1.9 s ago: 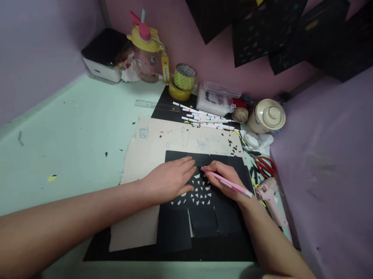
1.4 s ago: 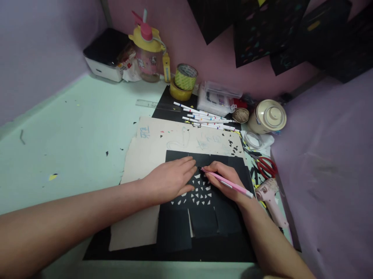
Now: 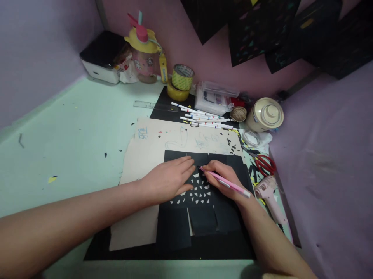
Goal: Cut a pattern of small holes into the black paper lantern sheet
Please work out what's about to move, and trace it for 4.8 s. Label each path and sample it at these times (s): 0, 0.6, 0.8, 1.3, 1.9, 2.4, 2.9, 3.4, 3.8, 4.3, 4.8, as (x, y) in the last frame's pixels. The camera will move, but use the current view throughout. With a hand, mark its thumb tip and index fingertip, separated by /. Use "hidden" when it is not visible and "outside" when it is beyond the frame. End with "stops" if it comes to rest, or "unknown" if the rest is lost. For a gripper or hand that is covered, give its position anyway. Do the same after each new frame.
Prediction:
pink craft knife: (226, 182) (229, 181) (228, 180) (226, 178) (226, 174) (226, 175) (226, 175) (227, 175) (226, 176) (228, 175) (230, 176)
right hand: (206, 174)/(203, 174) (209, 173)/(206, 172) (207, 174)/(207, 174) (206, 173)/(206, 174) (207, 172)/(205, 172) (207, 173)/(206, 173) (207, 173)/(205, 172) (207, 173)/(207, 173) (207, 173)/(206, 173) (209, 172)/(207, 172) (211, 168)/(207, 167)

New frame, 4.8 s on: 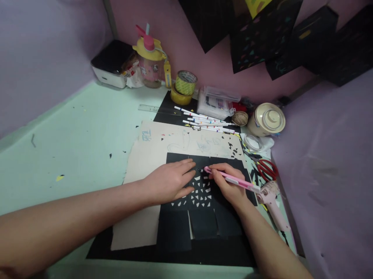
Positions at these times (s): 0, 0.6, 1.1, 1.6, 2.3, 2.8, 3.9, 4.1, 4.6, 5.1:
pink craft knife: (231, 179) (226, 185) (225, 188) (226, 188) (225, 182) (225, 181) (226, 179) stops
right hand: (212, 171)/(208, 170) (207, 177)/(205, 178) (205, 178)/(203, 178) (206, 179)/(204, 180) (207, 176)/(207, 177) (206, 175)/(206, 176) (207, 174)/(207, 176) stops

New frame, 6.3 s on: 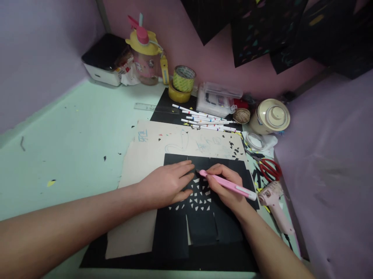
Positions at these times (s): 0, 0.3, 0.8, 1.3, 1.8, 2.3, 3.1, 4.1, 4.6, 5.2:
pink craft knife: (228, 184) (229, 185) (227, 184) (226, 180) (212, 183) (208, 182) (242, 162) (229, 171) (242, 174) (215, 251)
black paper lantern sheet with cut-out holes: (199, 203) (199, 203) (199, 203) (199, 203) (199, 203) (199, 203) (199, 203) (204, 191) (204, 184) (155, 188)
left hand: (191, 190)/(194, 176) (191, 190)/(194, 176) (191, 191)/(194, 175) (191, 190)/(194, 176) (192, 190)/(194, 176) (191, 190)/(195, 175) (191, 189)/(194, 174) (173, 148)/(178, 137) (166, 138)/(160, 122) (164, 153)/(173, 130)
right hand: (208, 177)/(208, 178) (209, 176)/(210, 179) (208, 178)/(207, 178) (209, 175)/(207, 171) (202, 174)/(196, 168) (200, 173)/(193, 167) (236, 155)/(237, 147) (220, 167)/(222, 161) (229, 166)/(230, 162) (192, 247)/(186, 240)

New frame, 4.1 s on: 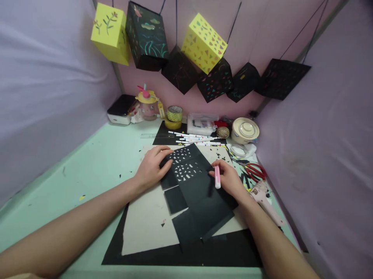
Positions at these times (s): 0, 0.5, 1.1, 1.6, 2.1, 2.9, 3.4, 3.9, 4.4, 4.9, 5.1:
pink craft knife: (217, 175) (224, 173) (206, 228) (218, 206) (215, 195) (212, 182) (211, 183) (210, 180) (211, 180) (215, 182) (213, 182)
black paper lantern sheet with cut-out holes: (197, 190) (196, 184) (160, 196) (166, 175) (169, 177) stops
left hand: (171, 160)/(174, 152) (166, 154)/(161, 144) (165, 166)/(170, 149) (178, 155)/(184, 142) (186, 195)/(189, 174) (185, 196)/(187, 181) stops
right hand: (210, 173)/(211, 168) (213, 168)/(215, 166) (189, 229)/(184, 222) (213, 202)/(201, 188) unknown

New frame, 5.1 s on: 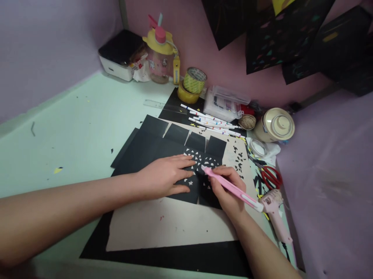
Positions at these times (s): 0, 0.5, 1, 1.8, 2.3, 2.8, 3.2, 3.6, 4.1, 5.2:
pink craft knife: (231, 188) (230, 181) (226, 185) (225, 184) (226, 182) (228, 189) (227, 191) (227, 193) stops
left hand: (189, 189)/(194, 176) (186, 190)/(194, 177) (186, 190)/(192, 183) (187, 190)/(192, 183) (187, 190)/(192, 183) (187, 190)/(191, 183) (187, 190)/(191, 183) (186, 189)/(191, 183) (187, 189)/(192, 182) (187, 198)/(193, 182)
right hand: (212, 177)/(213, 175) (209, 177)/(207, 179) (207, 183)/(203, 182) (205, 183)/(202, 182) (205, 181)/(203, 181) (205, 183)/(204, 185) (205, 184)/(204, 186) (205, 182)/(205, 188) (206, 184)/(204, 187) (206, 185)/(204, 188)

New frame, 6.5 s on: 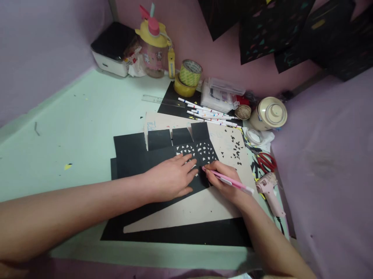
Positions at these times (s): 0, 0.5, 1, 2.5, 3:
black paper lantern sheet with cut-out holes: (168, 166) (167, 166) (164, 177) (161, 185) (160, 184)

